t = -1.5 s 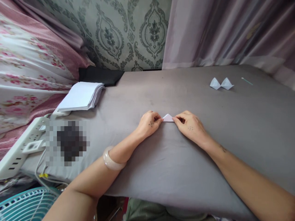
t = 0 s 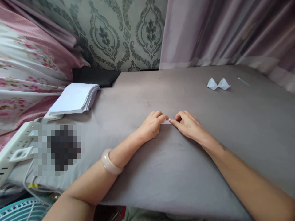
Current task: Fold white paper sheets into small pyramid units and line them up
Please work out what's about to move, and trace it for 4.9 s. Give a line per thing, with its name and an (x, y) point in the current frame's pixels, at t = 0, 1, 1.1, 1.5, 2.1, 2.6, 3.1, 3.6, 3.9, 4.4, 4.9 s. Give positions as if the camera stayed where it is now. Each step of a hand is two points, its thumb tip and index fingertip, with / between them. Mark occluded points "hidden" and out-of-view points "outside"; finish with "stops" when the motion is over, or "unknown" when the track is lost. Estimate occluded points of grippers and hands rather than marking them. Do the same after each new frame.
folded white paper: (167, 122) (165, 119) (165, 119) (163, 120) (165, 120) (164, 120) (166, 120) (167, 123) (165, 114) (167, 115) (166, 116)
left hand: (160, 120)/(169, 119) (160, 119)/(167, 118) (160, 120)/(167, 118) (153, 120)/(161, 115) (160, 130)/(159, 130) (157, 125)/(161, 127) (161, 124)/(162, 116) (168, 127)/(168, 120) (166, 119)/(162, 118) (167, 119)/(171, 120) (167, 117)/(168, 121)
right hand: (172, 120)/(176, 121) (163, 133)/(163, 124) (163, 133)/(163, 124) (165, 130)/(164, 125) (169, 131)/(164, 123) (167, 124)/(167, 128) (170, 123)/(169, 120) (173, 124)/(169, 125) (177, 117)/(176, 112) (174, 120)/(168, 113) (174, 124)/(166, 113)

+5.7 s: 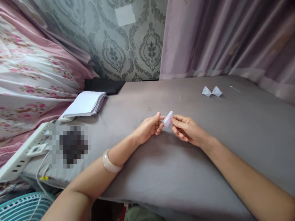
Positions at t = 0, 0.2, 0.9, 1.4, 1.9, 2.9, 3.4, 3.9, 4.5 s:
folded white paper: (168, 119) (168, 122) (167, 128) (167, 119) (166, 117) (166, 122) (169, 126) (165, 119) (166, 126)
left hand: (163, 114)/(169, 121) (166, 119)/(166, 125) (169, 130)/(166, 129) (167, 124)/(165, 122) (168, 122)/(163, 112) (164, 119)/(162, 121) (169, 127)/(166, 129) (167, 121)/(162, 127) (164, 130)/(166, 127)
right hand: (169, 119)/(165, 122) (170, 122)/(169, 127) (167, 129)/(168, 131) (168, 123)/(168, 123) (168, 121)/(171, 116) (169, 118)/(167, 121) (168, 124)/(171, 128) (167, 119)/(166, 123) (168, 124)/(169, 129)

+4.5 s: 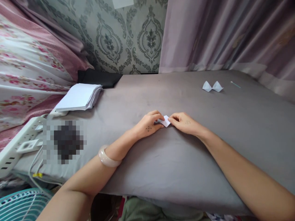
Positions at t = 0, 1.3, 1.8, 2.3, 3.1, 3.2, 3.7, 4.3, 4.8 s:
left hand: (164, 126)/(166, 122) (162, 121)/(163, 123) (165, 120)/(164, 123) (164, 124)/(164, 124) (163, 121)/(162, 124) (163, 121)/(162, 124) (164, 120)/(162, 124) (162, 118)/(161, 124) (162, 120)/(160, 122)
right hand: (168, 119)/(168, 124) (170, 121)/(168, 124) (170, 120)/(169, 122) (170, 121)/(168, 124) (170, 120)/(170, 124) (170, 120)/(170, 124) (171, 120)/(170, 121) (175, 126)/(170, 126) (171, 122)/(173, 128)

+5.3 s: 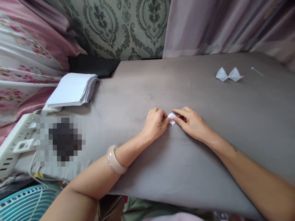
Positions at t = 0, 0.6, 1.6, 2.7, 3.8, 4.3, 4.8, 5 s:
folded white paper: (172, 118) (175, 120) (174, 110) (171, 112) (171, 115) stops
left hand: (170, 119)/(167, 119) (174, 120)/(171, 119) (175, 114)/(172, 113) (169, 116)/(166, 118) (167, 116)/(168, 119) (167, 116)/(167, 119) (167, 117)/(168, 111) (166, 118)/(168, 115)
right hand: (173, 117)/(171, 112) (175, 119)/(174, 115) (173, 115)/(177, 112) (175, 116)/(172, 119) (174, 116)/(172, 118) (173, 114)/(173, 116) (167, 118)/(177, 117) (171, 120)/(179, 116)

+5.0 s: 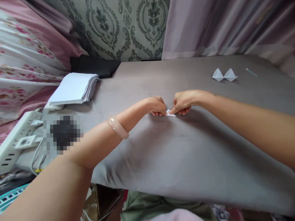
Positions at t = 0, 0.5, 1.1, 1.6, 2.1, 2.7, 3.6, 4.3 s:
left hand: (165, 115)/(166, 113) (165, 115)/(165, 114) (166, 116)/(167, 114) (173, 118)/(171, 117) (176, 117)/(168, 120) (172, 116)/(168, 118) (170, 114)/(173, 113) (168, 114)/(171, 114)
right hand: (169, 117)/(177, 113) (170, 116)/(174, 113) (170, 115)/(172, 114) (174, 116)/(177, 107) (175, 117)/(171, 120) (172, 115)/(173, 120) (173, 119)/(171, 114) (174, 113)/(172, 114)

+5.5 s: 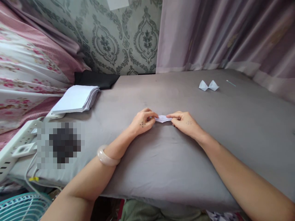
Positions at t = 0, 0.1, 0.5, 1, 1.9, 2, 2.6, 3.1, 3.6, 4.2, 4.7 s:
folded white paper: (163, 119) (163, 119) (162, 120) (160, 118) (157, 119) (157, 120) (157, 119) (156, 121) (156, 120) (154, 119) (153, 120)
left hand: (153, 119)/(159, 119) (153, 119)/(159, 119) (153, 119)/(158, 121) (154, 116)/(157, 118) (150, 117)/(157, 113) (151, 118)/(157, 114) (155, 115)/(155, 109) (155, 115)/(156, 115) stops
right hand: (174, 119)/(166, 118) (173, 119)/(165, 118) (171, 124)/(164, 122) (166, 124)/(165, 126) (160, 127)/(158, 127) (160, 127)/(160, 130) (163, 126)/(162, 130) (164, 127)/(164, 131) (164, 125)/(162, 129) (161, 127)/(160, 128) (162, 128)/(155, 129)

